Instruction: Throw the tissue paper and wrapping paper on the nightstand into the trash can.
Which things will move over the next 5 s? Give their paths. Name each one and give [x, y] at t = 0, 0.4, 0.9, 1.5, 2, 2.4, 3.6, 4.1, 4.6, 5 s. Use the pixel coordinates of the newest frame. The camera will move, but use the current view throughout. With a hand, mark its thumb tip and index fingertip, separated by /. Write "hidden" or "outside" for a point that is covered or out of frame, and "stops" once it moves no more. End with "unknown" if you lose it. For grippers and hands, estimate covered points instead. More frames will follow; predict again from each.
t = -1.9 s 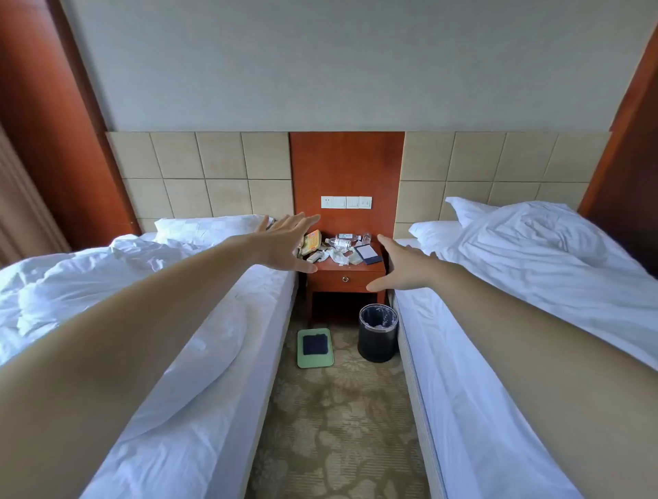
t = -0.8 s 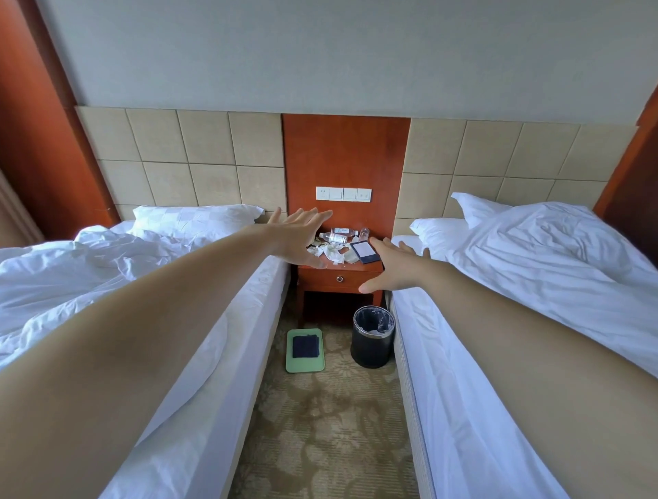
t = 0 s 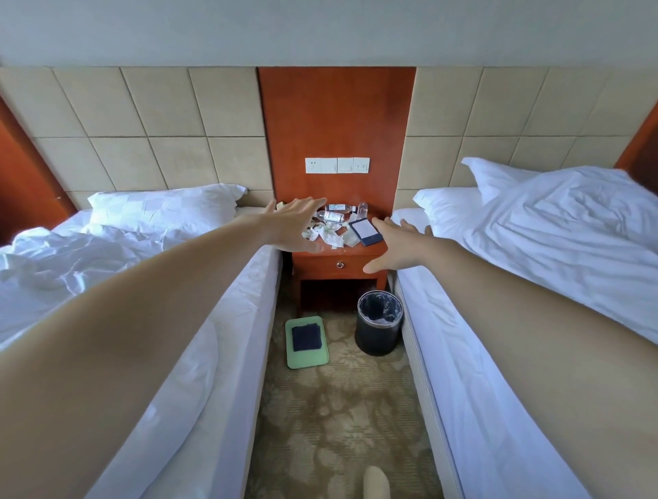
large white tissue: [332, 239] [332, 239] [332, 239] [332, 239] [332, 239] [332, 239] [340, 233] [369, 259] [382, 307] [369, 311]
left hand: [324, 247]/[324, 195] [344, 213]/[344, 171] [356, 204]/[354, 171] [337, 186]/[336, 164] [331, 198]/[333, 182] [339, 217]/[338, 205] [335, 236]/[333, 223] [367, 241]/[366, 242] [376, 275]/[376, 272] [358, 246]/[360, 244]
right hand: [363, 269]/[373, 215] [377, 228]/[383, 184] [387, 215]/[388, 182] [358, 194]/[359, 174] [347, 202]/[351, 187] [353, 222]/[354, 213] [351, 224]/[348, 224] [379, 238]/[374, 233] [388, 277]/[386, 277] [368, 253]/[365, 252]

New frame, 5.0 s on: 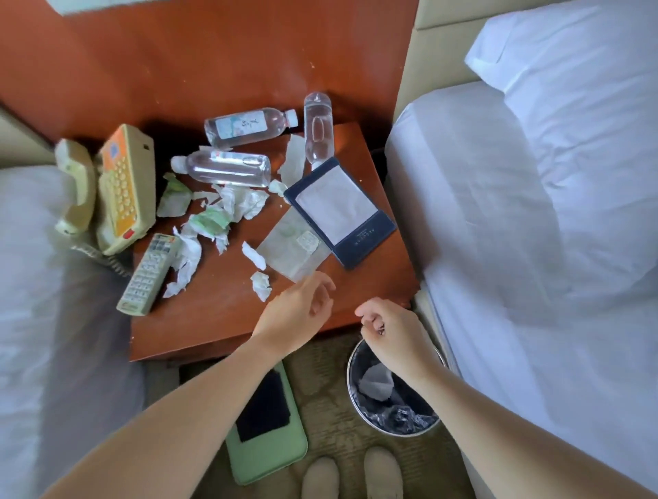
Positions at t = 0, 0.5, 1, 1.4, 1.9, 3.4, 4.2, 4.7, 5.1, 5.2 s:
small narrow tissue scrap: [253, 255] [253, 255] [252, 281] [261, 285] [374, 350] hidden hidden hidden hidden hidden
small crumpled tissue scrap: [261, 285] [261, 285] [259, 293] [278, 287] [402, 352] hidden hidden hidden hidden hidden
translucent flat wrapper: [294, 245] [294, 245] [294, 245] [294, 245] [294, 245] [275, 221] [382, 304] [413, 372] [390, 378] [390, 378]
left hand: [329, 298]/[335, 288] [261, 284]/[258, 247] [253, 284]/[255, 267] [263, 289]/[265, 282] [375, 348]/[375, 348] [227, 229]/[231, 218] [338, 331]/[343, 336] [386, 390]/[385, 386] [402, 367]/[393, 336] [389, 327]/[392, 312]
right hand: [366, 321]/[356, 313] [281, 276]/[280, 258] [256, 286]/[260, 281] [284, 287]/[284, 291] [411, 352]/[406, 356] [285, 243]/[290, 245] [408, 339]/[403, 337] [450, 406]/[448, 405] [444, 376]/[457, 368] [440, 342]/[448, 327]

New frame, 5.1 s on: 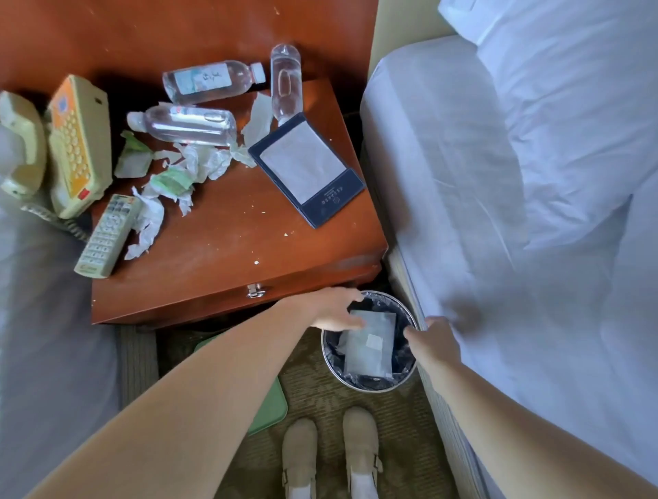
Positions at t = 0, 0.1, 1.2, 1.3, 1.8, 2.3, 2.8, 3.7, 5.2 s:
torn white tissue: [147, 222] [147, 222] [153, 203] [161, 205] [202, 215] [263, 215] [368, 322] [368, 342] hidden
green and white wrapper: [171, 182] [171, 182] [176, 193] [185, 200] [226, 177] [292, 191] [393, 299] [396, 324] [344, 323]
crumpled white tissue: [206, 162] [206, 162] [205, 159] [213, 163] [234, 206] [248, 203] [263, 199] [263, 199] [251, 206]
left hand: [367, 322]/[361, 295] [355, 283]/[359, 270] [140, 225]/[142, 201] [139, 223]/[148, 204] [195, 205]/[197, 201] [265, 216]/[264, 211] [369, 314]/[369, 306] [372, 317]/[368, 306] [221, 207]/[222, 203]
right hand: [408, 329]/[422, 323] [404, 297]/[413, 283] [179, 212]/[160, 175] [184, 214]/[173, 184] [214, 174]/[214, 160] [289, 180]/[290, 178] [407, 297]/[395, 285] [410, 326]/[402, 316] [242, 201]/[236, 195]

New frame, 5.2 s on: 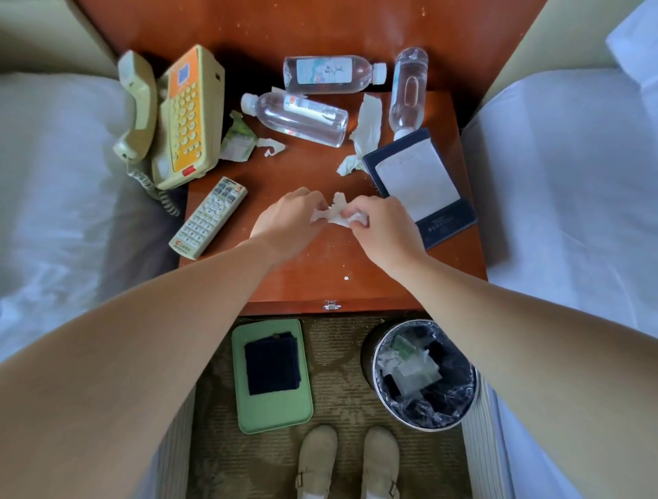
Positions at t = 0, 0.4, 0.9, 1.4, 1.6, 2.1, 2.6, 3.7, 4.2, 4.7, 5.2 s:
crumpled white tissue: [339, 212] [385, 273] [437, 358] [429, 362] [409, 360] stops
long white tissue strip: [365, 129] [365, 129] [365, 129] [365, 129] [365, 129] [365, 129] [355, 144] [359, 173] [356, 180] [381, 191] [444, 245]
dark blue notepad holder: [419, 186] [419, 186] [419, 186] [419, 186] [419, 186] [419, 186] [399, 236] [388, 247] stops
green sachet wrapper: [237, 139] [237, 139] [237, 139] [237, 139] [237, 139] [237, 139] [237, 139] [237, 139] [281, 145] [363, 167] [439, 272]
left hand: [324, 214]/[324, 209] [388, 277]/[391, 273] [458, 378]/[462, 372] [455, 375]/[460, 355] [443, 312]/[456, 311] [348, 168]/[353, 138] [332, 180]/[344, 176] [293, 165]/[289, 138] [292, 164]/[296, 147] [348, 164]/[349, 158] [440, 272]/[437, 267]
right hand: [351, 214]/[344, 205] [419, 269]/[408, 269] [485, 377]/[471, 362] [478, 367]/[462, 357] [475, 302]/[458, 302] [427, 145]/[446, 122] [418, 205]/[414, 199] [384, 172]/[366, 155] [382, 178]/[364, 161] [381, 168]/[377, 173] [475, 242]/[466, 250]

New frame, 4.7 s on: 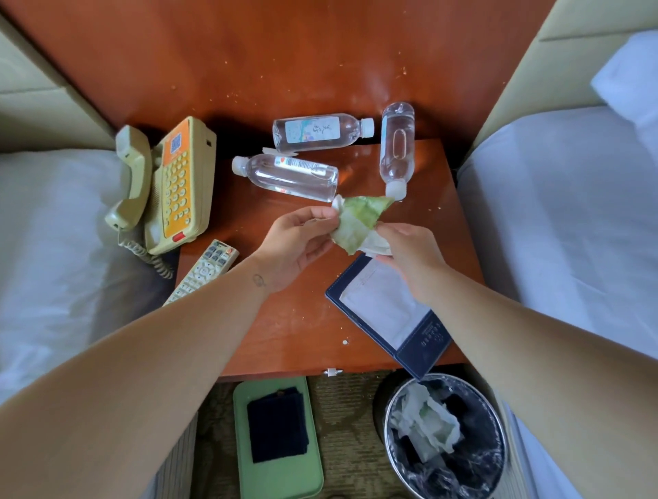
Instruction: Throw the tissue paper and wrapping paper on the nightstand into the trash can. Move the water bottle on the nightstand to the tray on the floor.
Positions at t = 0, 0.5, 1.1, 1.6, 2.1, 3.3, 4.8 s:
long white tissue strip: [376, 243] [449, 300] hidden hidden hidden hidden hidden
green sachet wrapper: [356, 221] [439, 323] [441, 437] [426, 420] stops
small white paper strip: [278, 152] [278, 152] [278, 152] [278, 152] [278, 152] [278, 151] [347, 208]
left hand: [338, 224]/[337, 218] [446, 336]/[442, 330] [462, 445]/[459, 441] [472, 442]/[454, 412] [419, 238]/[428, 240] [265, 150]/[272, 143] [331, 197]/[336, 194]
right hand: [374, 224]/[370, 228] [481, 300]/[473, 307] [499, 466]/[502, 451] [487, 435]/[487, 416] [482, 218]/[462, 216] [287, 152]/[293, 170] [352, 188]/[350, 189]

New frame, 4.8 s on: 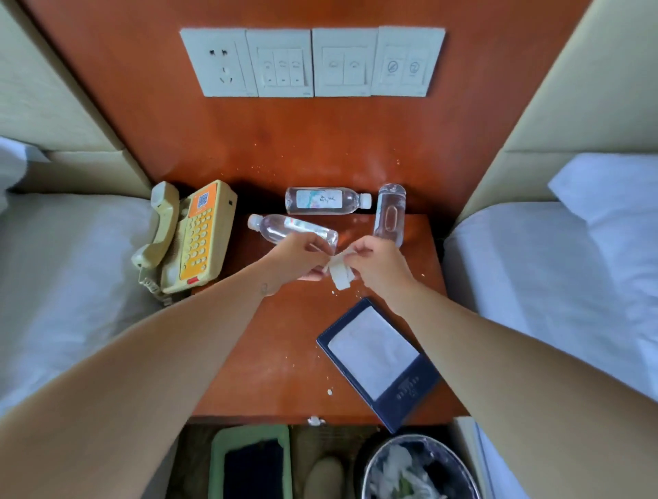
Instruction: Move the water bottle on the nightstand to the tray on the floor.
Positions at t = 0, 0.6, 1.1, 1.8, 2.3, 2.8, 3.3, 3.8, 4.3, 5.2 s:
small white paper strip: [340, 270] [470, 473] outside hidden hidden hidden hidden hidden hidden hidden
clear water bottle: [295, 231] [295, 231] [295, 231] [295, 231] [295, 231] [292, 240] [268, 258] [258, 297] [280, 391] [290, 439]
left hand: [328, 259]/[333, 257] [443, 436]/[439, 430] outside/[423, 478] [347, 420]/[350, 391] [290, 271]/[267, 249] [301, 255]/[303, 255] [283, 258]/[279, 273] [245, 323]/[268, 319] [269, 455]/[298, 420] outside/[311, 472]
right hand: [346, 254]/[344, 255] [458, 429]/[447, 420] outside [379, 385]/[369, 379] [323, 260]/[326, 228] [310, 255]/[323, 234] [264, 295]/[285, 269] [258, 259]/[248, 280] [264, 361]/[266, 369] [262, 451]/[280, 440]

